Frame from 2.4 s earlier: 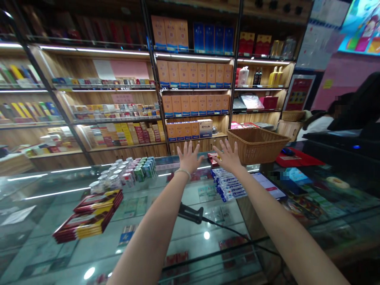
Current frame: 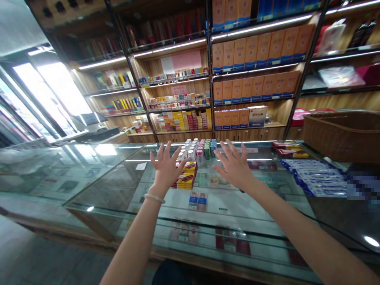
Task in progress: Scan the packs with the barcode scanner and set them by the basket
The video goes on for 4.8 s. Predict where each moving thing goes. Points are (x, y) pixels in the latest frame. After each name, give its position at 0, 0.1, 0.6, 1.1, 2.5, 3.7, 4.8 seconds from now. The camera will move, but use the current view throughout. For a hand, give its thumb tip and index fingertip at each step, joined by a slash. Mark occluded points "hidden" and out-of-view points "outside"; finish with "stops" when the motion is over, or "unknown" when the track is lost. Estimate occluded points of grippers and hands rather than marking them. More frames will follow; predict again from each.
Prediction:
red and yellow chocolate pack: (185, 178) (185, 178) (185, 178) (185, 178) (180, 182) (215, 156) (239, 150)
left hand: (185, 159)/(180, 148) (179, 161)/(175, 152) (174, 177)/(168, 167) (176, 184)/(172, 176) (172, 190)/(172, 176) (206, 165)/(201, 150) (229, 162)/(228, 143)
right hand: (213, 164)/(214, 152) (207, 168)/(209, 155) (191, 183)/(193, 170) (191, 186)/(193, 174) (188, 189)/(194, 176) (226, 162)/(226, 149) (247, 159)/(249, 145)

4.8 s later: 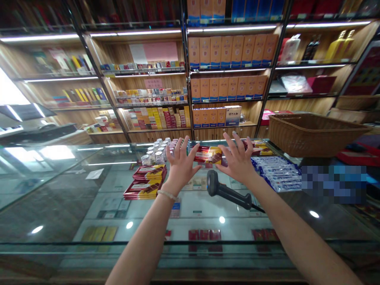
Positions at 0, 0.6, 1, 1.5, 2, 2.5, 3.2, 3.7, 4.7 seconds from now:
red and yellow chocolate pack: (208, 154) (205, 160) (209, 164) (209, 168) (203, 159) (203, 159) (190, 155) (187, 156) (186, 154)
black barcode scanner: (226, 192) (226, 192) (226, 192) (226, 192) (226, 192) (226, 192) (226, 192) (220, 188) (221, 164)
left hand: (199, 167)/(198, 146) (203, 166)/(201, 152) (207, 168)/(203, 152) (212, 174)/(208, 154) (206, 172)/(197, 148) (196, 170)/(193, 150) (184, 165)/(182, 150) (182, 166)/(179, 151) (184, 164)/(177, 150)
right hand: (217, 163)/(219, 148) (211, 170)/(213, 148) (219, 164)/(218, 145) (211, 169)/(209, 152) (214, 167)/(217, 150) (214, 164)/(214, 150) (210, 184)/(218, 162) (217, 195)/(223, 186) (217, 175)/(214, 167)

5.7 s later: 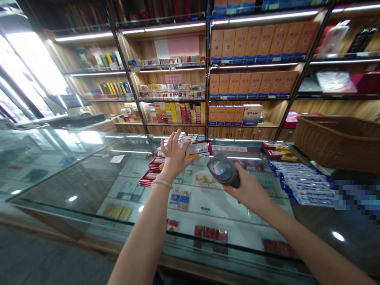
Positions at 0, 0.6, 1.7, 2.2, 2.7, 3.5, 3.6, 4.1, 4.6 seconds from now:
red and yellow chocolate pack: (198, 149) (199, 149) (202, 150) (205, 150) (211, 152) (215, 154) (215, 153) (215, 154) (209, 150)
black barcode scanner: (227, 173) (226, 173) (225, 179) (231, 183) stops
left hand: (195, 157)/(190, 143) (195, 158)/(191, 142) (198, 159)/(194, 145) (201, 159)/(196, 144) (205, 162)/(203, 146) (207, 162)/(206, 142) (207, 161)/(203, 143) (216, 159)/(212, 156) (209, 153)/(208, 153)
right hand: (225, 187)/(227, 174) (224, 186)/(226, 170) (224, 188)/(226, 178) (233, 160)/(233, 149) (224, 164)/(227, 142) (225, 164)/(228, 148) (225, 164)/(229, 147) (219, 165)/(221, 149) (210, 161)/(208, 146)

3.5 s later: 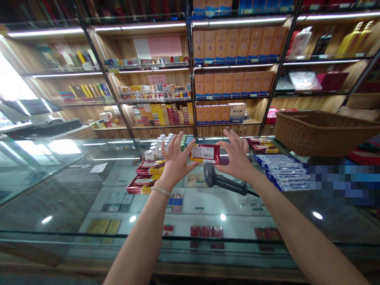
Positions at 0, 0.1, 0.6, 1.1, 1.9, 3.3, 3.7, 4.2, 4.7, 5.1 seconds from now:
red and yellow chocolate pack: (205, 154) (205, 153) (204, 154) (197, 150) (205, 152) (209, 145) (227, 135) (267, 126) (270, 131) (267, 136)
left hand: (197, 162)/(195, 143) (197, 162)/(192, 144) (206, 159)/(202, 156) (198, 153)/(197, 153) (191, 148)/(192, 151) (198, 157)/(193, 142) (213, 149)/(207, 135) (249, 137)/(242, 126) (258, 140)/(249, 133) (257, 144)/(251, 139)
right hand: (216, 163)/(217, 146) (215, 163)/(217, 146) (209, 164)/(210, 149) (200, 161)/(197, 146) (212, 159)/(216, 144) (218, 152)/(220, 138) (236, 142)/(235, 129) (272, 134)/(271, 127) (275, 137)/(273, 133) (274, 143)/(273, 139)

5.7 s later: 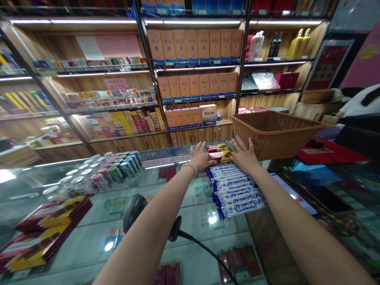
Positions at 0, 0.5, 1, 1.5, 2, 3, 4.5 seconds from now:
red and yellow chocolate pack: (218, 150) (215, 156) stops
left hand: (217, 161)/(209, 156) (217, 159)/(208, 152) (186, 155)/(182, 138) (138, 163)/(138, 147) (90, 186)/(94, 171) (36, 203)/(46, 186) (41, 223)/(35, 219)
right hand: (232, 157)/(231, 155) (229, 155)/(230, 150) (208, 152)/(207, 136) (174, 158)/(174, 143) (145, 180)/(149, 165) (90, 205)/(105, 184) (59, 228)/(89, 197)

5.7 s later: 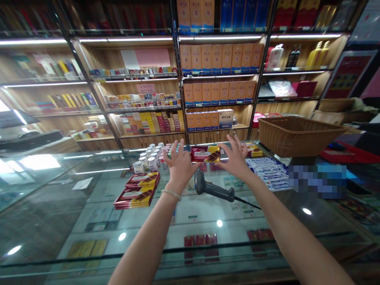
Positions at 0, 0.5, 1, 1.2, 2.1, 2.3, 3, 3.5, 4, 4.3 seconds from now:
red and yellow chocolate pack: (205, 154) (206, 157) (205, 165) (204, 164) (209, 165) (210, 162) (203, 161) (191, 161) stops
black barcode scanner: (213, 188) (213, 188) (213, 188) (213, 188) (213, 188) (213, 188) (213, 188) (213, 188) (207, 185) (220, 175)
left hand: (201, 161)/(192, 157) (199, 165)/(192, 148) (205, 171)/(203, 154) (204, 170)/(200, 154) (213, 175)/(205, 154) (208, 172)/(194, 145) (199, 169)/(195, 152) (192, 167)/(188, 151) stops
right hand: (216, 161)/(218, 147) (216, 163)/(218, 149) (212, 172)/(210, 154) (217, 170)/(212, 149) (214, 171)/(214, 153) (218, 168)/(218, 152) (216, 165)/(214, 148) (204, 199)/(210, 173) (214, 192)/(213, 183) (226, 185)/(223, 176)

